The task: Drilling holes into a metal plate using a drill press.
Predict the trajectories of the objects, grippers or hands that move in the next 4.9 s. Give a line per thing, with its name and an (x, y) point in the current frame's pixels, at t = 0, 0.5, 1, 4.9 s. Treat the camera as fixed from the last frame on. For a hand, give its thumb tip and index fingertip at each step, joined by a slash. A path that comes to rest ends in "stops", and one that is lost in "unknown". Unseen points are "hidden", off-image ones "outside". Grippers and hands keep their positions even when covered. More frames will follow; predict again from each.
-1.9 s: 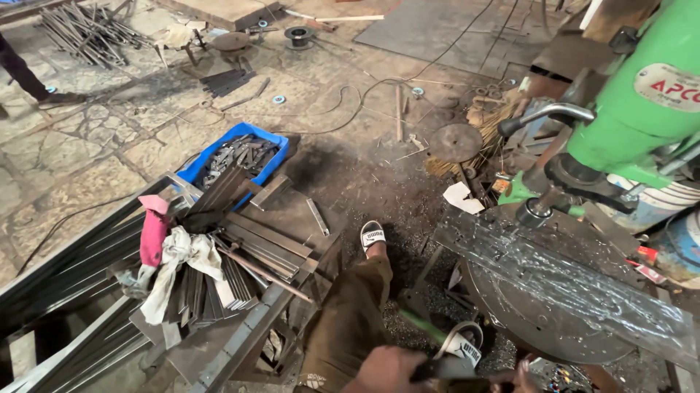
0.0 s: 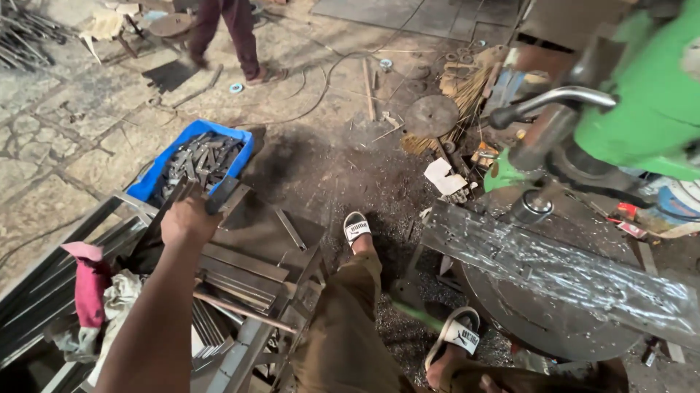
flat grey steel strip: (222, 193) (228, 198) (230, 198) (252, 207)
left hand: (225, 215)/(203, 197) (238, 220)/(214, 213) (234, 220)/(214, 208) unknown

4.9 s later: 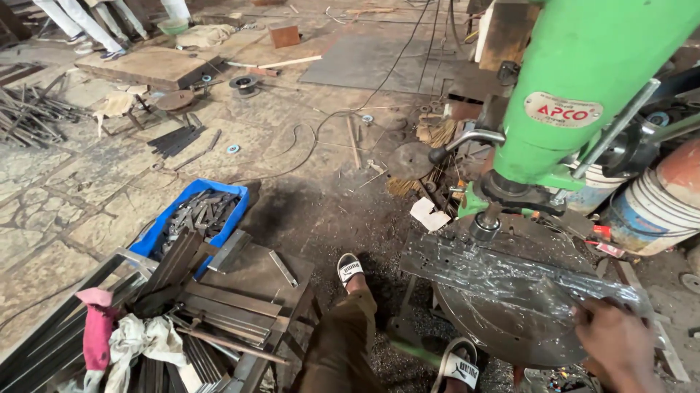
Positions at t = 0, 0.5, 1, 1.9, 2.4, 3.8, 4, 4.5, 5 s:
short dark steel strip: hidden hidden hidden (377, 364) (435, 386) (453, 371) (454, 371) (452, 372) (446, 367)
right hand: (573, 313)/(580, 308) (506, 361)/(513, 352) unknown

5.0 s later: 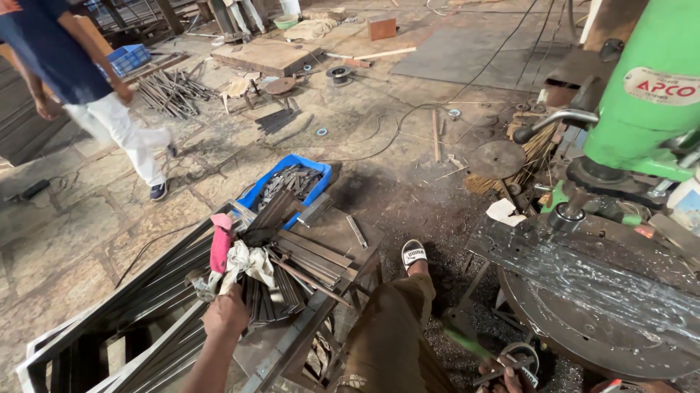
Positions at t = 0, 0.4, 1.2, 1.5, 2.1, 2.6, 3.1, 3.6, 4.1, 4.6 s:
short dark steel strip: (501, 371) (496, 369) (494, 392) (500, 388) outside outside outside outside stops
short flat steel strip: hidden hidden hidden (396, 310) (488, 272) (500, 269) (417, 271) (300, 280) stops
right hand: (508, 364)/(501, 356) (509, 367)/(500, 354) (500, 384)/(489, 379) (498, 391)/(494, 385) outside unknown

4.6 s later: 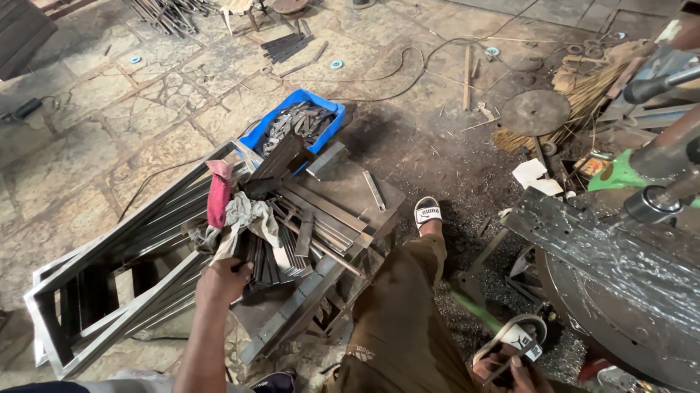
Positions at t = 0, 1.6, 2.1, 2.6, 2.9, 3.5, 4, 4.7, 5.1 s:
short dark steel strip: (503, 367) (484, 376) (480, 375) (476, 375) (474, 374) (473, 378) (468, 377) (510, 366) (507, 371)
short flat steel strip: (238, 265) hidden (519, 231) (450, 200) (470, 209) (507, 228) (502, 224) (498, 363) (497, 369)
right hand: (517, 359)/(504, 348) (484, 370)/(474, 359) unknown

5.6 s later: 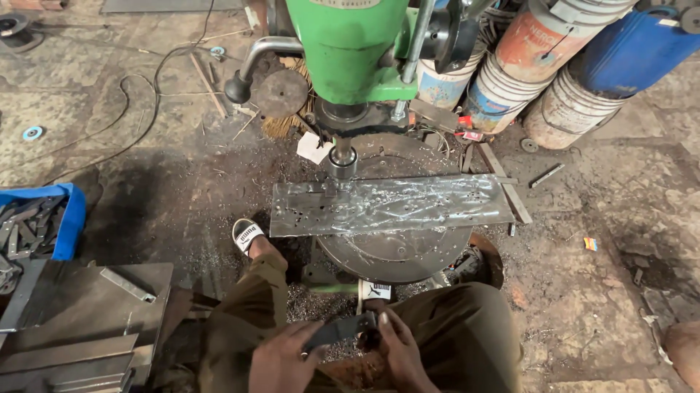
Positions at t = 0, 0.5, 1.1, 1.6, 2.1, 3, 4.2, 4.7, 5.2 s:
short dark steel strip: (346, 330) (318, 240) (317, 213) (324, 212) stops
short flat steel strip: (338, 332) (315, 242) (314, 215) (321, 214) stops
left hand: (323, 347)/(319, 317) (299, 251)/(296, 229) (307, 228)/(294, 202) (307, 225)/(291, 213) stops
right hand: (387, 316)/(379, 309) (365, 326)/(358, 318) (372, 298)/(370, 290) (354, 226)/(360, 210) (352, 225)/(357, 213) (353, 226)/(358, 212) (353, 226)/(358, 210) (360, 219)/(360, 205) (359, 223)/(357, 210)

